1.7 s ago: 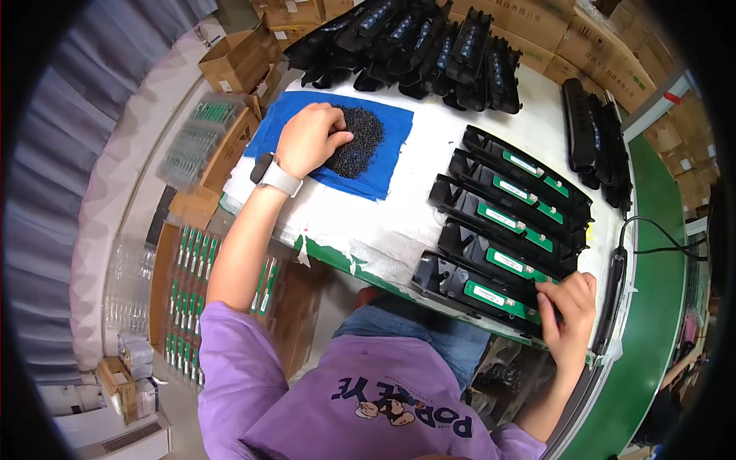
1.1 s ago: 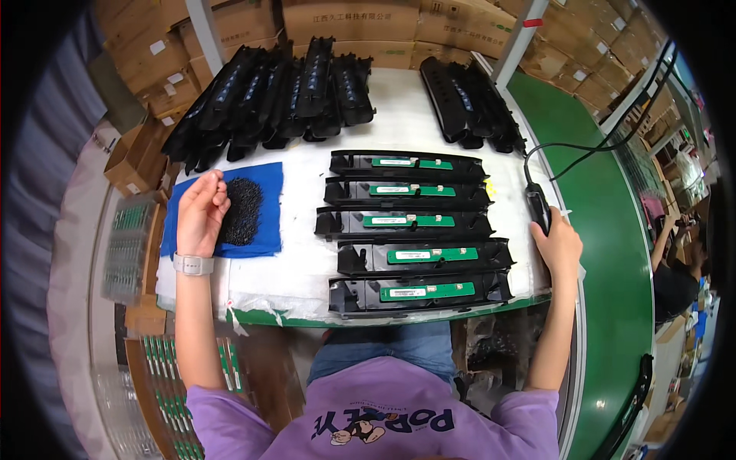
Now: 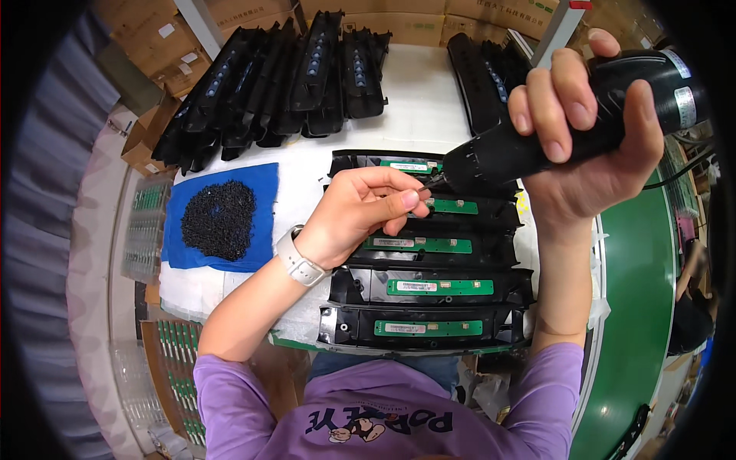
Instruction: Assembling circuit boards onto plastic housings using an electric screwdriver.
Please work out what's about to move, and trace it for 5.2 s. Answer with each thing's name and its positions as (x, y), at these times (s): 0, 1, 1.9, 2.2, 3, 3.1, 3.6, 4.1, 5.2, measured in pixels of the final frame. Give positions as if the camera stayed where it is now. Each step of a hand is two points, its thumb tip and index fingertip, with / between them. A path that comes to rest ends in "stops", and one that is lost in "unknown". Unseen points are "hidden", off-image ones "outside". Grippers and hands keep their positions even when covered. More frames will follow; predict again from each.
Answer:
black electric screwdriver: (569, 124) (544, 94) (498, 91) (549, 97) (539, 132) (539, 134) (523, 127) (510, 122) (473, 105)
small black screw: (422, 190) (459, 172) hidden hidden hidden hidden hidden hidden hidden
small black screw: hidden hidden hidden hidden (404, 192) (405, 194) (408, 201) (408, 209) hidden
left hand: (414, 193)/(425, 191) (402, 160)/(416, 161) (403, 173)/(421, 168) (409, 157)/(420, 157) (396, 189)/(407, 184) (398, 192)/(409, 186) (402, 200)/(408, 193) (402, 208)/(409, 200) (357, 155)/(376, 156)
right hand: (657, 108)/(594, 30) (549, 86)/(525, 54) (452, 104)/(455, 99) (548, 75)/(524, 54) (604, 99)/(558, 61) (606, 102)/(558, 62) unknown

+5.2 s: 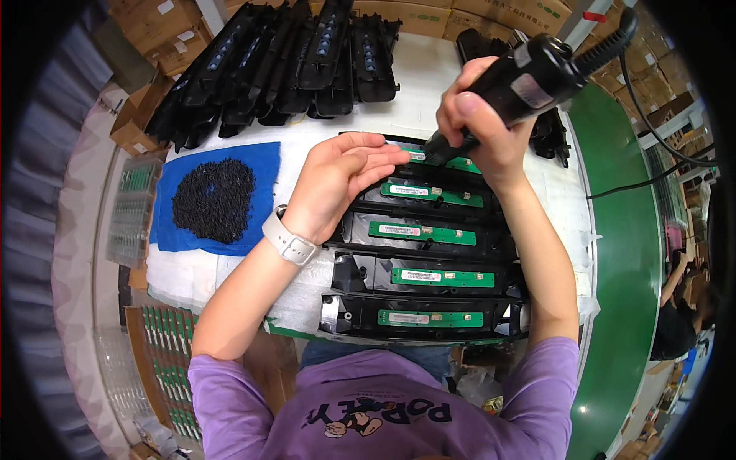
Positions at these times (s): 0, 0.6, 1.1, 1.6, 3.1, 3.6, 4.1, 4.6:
black electric screwdriver: (503, 98) (520, 95) (571, 138) (562, 138) (559, 112) (562, 118) (593, 173) (580, 170)
left hand: (366, 138)/(384, 141) (384, 158)/(390, 164) (404, 175)/(403, 186) (410, 179)/(416, 189) (383, 151)/(395, 168) (400, 167)/(403, 166) (424, 201)/(418, 204) (426, 210)/(421, 209)
right hand: (456, 96)/(462, 81) (495, 86)/(485, 69) (642, 123)/(604, 68) (635, 124)/(598, 69) (533, 97)/(529, 94) (533, 108)/(525, 93) (659, 187)/(624, 111) (651, 163)/(622, 105)

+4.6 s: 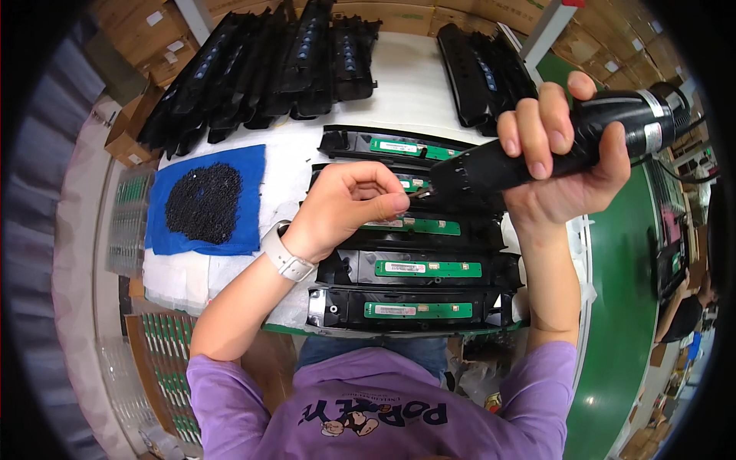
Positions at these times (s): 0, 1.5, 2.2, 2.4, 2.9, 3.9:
black electric screwdriver: (552, 145) (426, 49) (469, 88) (453, 86) (445, 55) (389, 54)
left hand: (404, 200)/(400, 200) (204, 180)/(207, 181) (349, 186)/(360, 186) (352, 197)/(355, 190) (334, 189)/(352, 186) (328, 182)/(340, 182)
right hand: (629, 132)/(588, 74) (417, 21)/(393, 17) (563, 47)/outside (531, 38)/(441, 4) (459, 22)/(419, 10) (343, 65)/(353, 67)

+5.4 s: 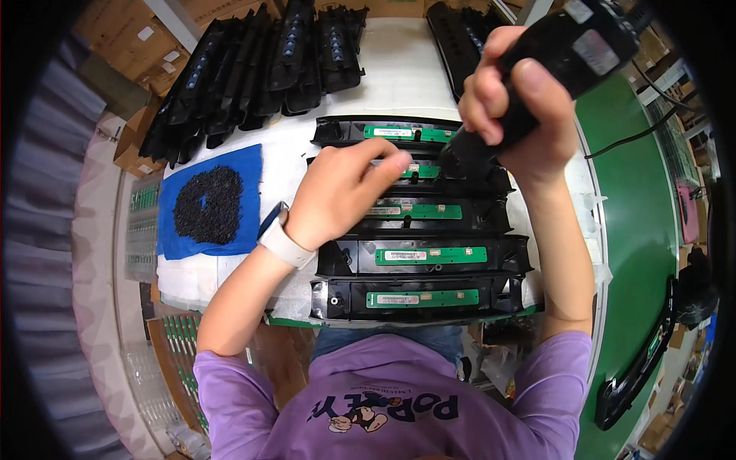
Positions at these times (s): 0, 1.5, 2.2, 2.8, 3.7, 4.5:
black electric screwdriver: (535, 86) (544, 121) (559, 119) (498, 89) (443, 86) (525, 143)
left hand: (399, 161)/(397, 154) (382, 142)/(415, 154) (404, 175)/(411, 184) (314, 171)/(290, 140) (204, 190)/(202, 191) (366, 198)/(372, 191)
right hand: (534, 70)/(484, 44) (645, 113)/(572, 34) (646, 107)/(579, 37) (482, 71)/(455, 48) (374, 124)/(388, 102) (680, 161)/(599, 35)

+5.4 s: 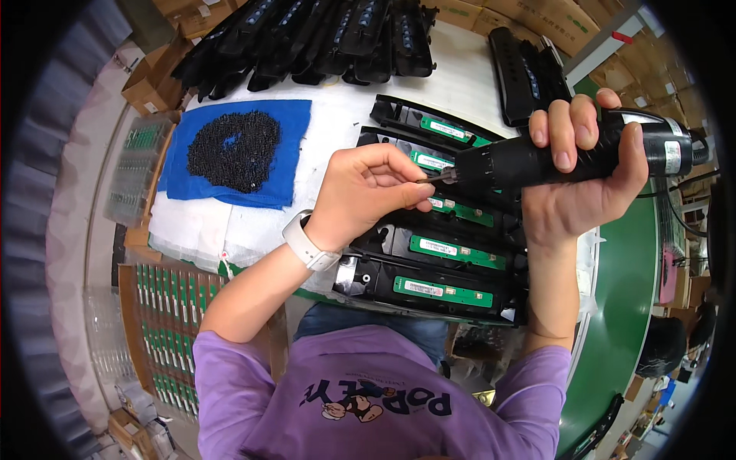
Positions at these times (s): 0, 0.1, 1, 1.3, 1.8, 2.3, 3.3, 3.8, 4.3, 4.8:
black electric screwdriver: (569, 153) (560, 145) (484, 81) (488, 81) (475, 77) (535, 101) (558, 147) (607, 164) (598, 159) (585, 150)
left hand: (425, 189)/(423, 180) (426, 194)/(426, 182) (391, 155)/(391, 146) (389, 156)/(389, 147) (380, 142)/(393, 141) (390, 151)/(399, 143) (415, 187)/(420, 157) (245, 144)/(238, 140) (237, 128)/(232, 130) (230, 123)/(233, 130)
right hand: (639, 132)/(610, 89) (632, 120)/(601, 80) (453, 69)/(445, 57) (458, 70)/(447, 56) (433, 71)/(435, 76) (584, 65)/(537, 36) (633, 118)/(599, 85) (598, 150)/(587, 130) (580, 141)/(572, 124) (548, 138)/(546, 135)

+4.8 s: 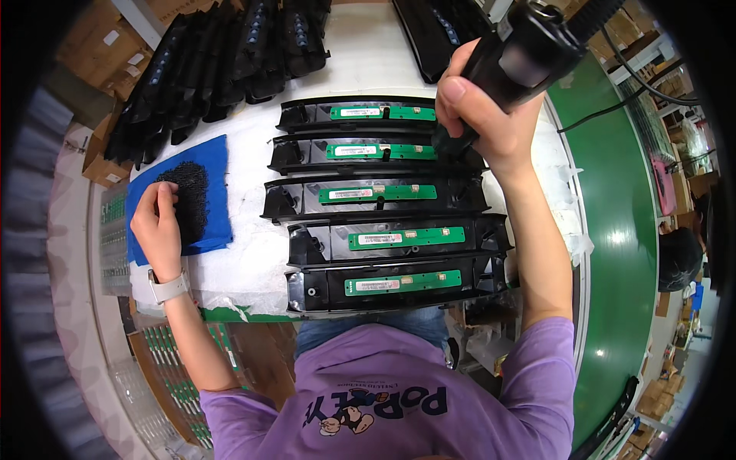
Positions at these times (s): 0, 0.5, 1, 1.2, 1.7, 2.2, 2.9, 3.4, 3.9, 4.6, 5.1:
black electric screwdriver: (504, 78) (560, 147) (532, 161) (524, 151) (489, 110) (472, 109) (478, 130) (542, 188) (527, 157) (494, 119) (455, 128)
left hand: (164, 182)/(170, 186) (353, 179)/(364, 181) (374, 210)/(383, 209) (373, 224)/(382, 206) (359, 212)/(360, 187) (360, 202)/(361, 189) (370, 199)/(366, 186) (182, 199)/(173, 205) (171, 188)/(169, 189) (327, 188)/(333, 184) (337, 201)/(336, 195)
right hand: (448, 82)/(451, 80) (667, 161)/(615, 68) (649, 178)/(585, 86) (627, 136)/(559, 59) (461, 101)/(433, 76) (404, 139)/(410, 118) (423, 169)/(411, 113) (596, 212)/(539, 113) (554, 168)/(496, 94) (664, 107)/outside (618, 112)/outside

